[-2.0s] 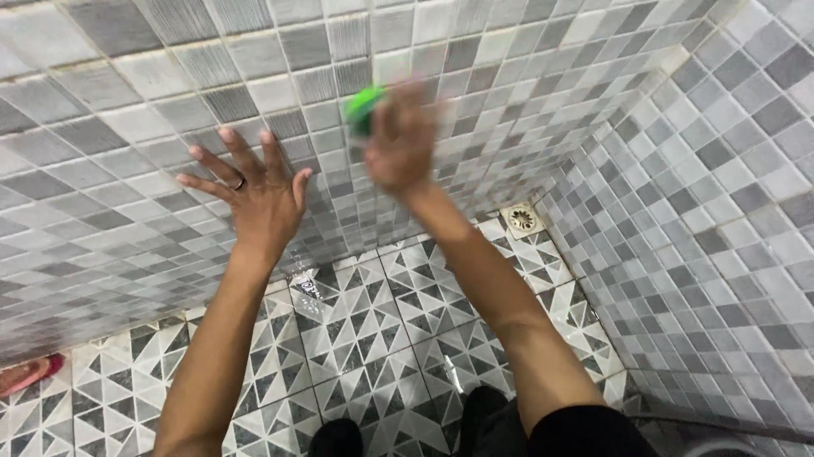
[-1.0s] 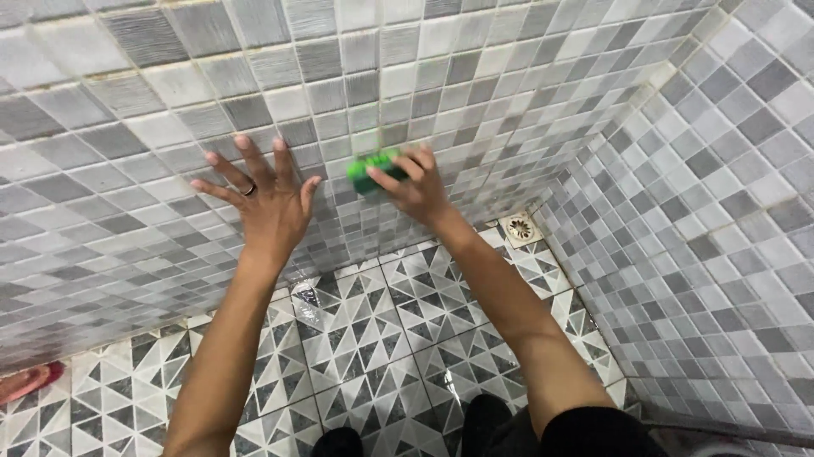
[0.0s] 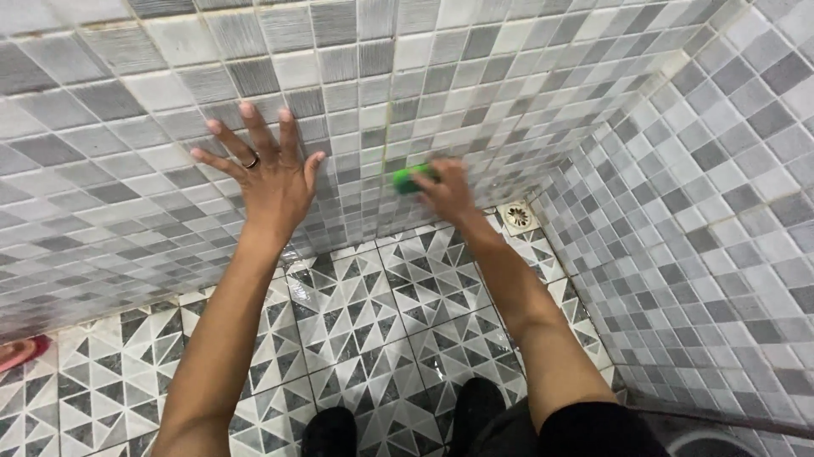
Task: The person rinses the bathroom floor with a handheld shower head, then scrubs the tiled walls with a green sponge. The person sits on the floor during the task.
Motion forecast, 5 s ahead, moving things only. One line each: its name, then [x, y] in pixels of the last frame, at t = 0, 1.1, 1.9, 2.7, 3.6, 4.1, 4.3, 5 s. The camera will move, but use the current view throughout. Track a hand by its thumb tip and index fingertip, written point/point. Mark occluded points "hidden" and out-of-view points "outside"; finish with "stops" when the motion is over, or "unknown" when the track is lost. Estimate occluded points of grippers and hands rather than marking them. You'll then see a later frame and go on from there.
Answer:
green scrub brush: [415, 178] [559, 42] outside outside outside outside outside outside
left hand: [321, 146]/[288, 105] [326, 145]/[281, 110] outside outside outside outside outside outside
right hand: [414, 190]/[408, 172] [528, 43]/[584, 40] outside outside outside outside outside outside

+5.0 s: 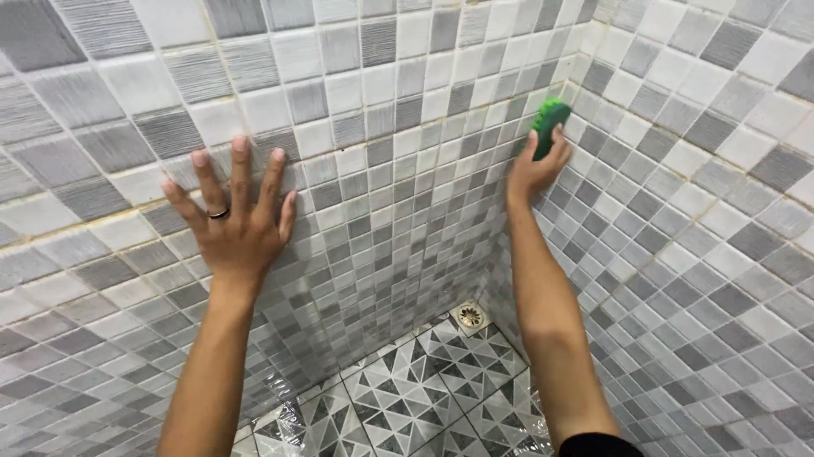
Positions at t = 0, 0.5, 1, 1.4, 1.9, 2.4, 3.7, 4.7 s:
green scrub brush: [548, 126] [304, 227] [308, 174] [448, 148] [447, 177] [354, 239] [465, 184] [324, 277]
left hand: [299, 194]/[281, 154] [225, 222]/[211, 179] [218, 228]/[193, 187] [210, 229]/[179, 195] [211, 232]/[177, 194] [207, 236]/[183, 196] [287, 266]/[233, 236] [249, 282]/[220, 241]
right hand: [537, 131]/[554, 126] [314, 235]/[316, 232] [317, 198]/[316, 184] [460, 167]/[457, 147] [439, 192]/[454, 184] [365, 244]/[370, 233] [454, 200]/[484, 194] [336, 281]/[337, 283]

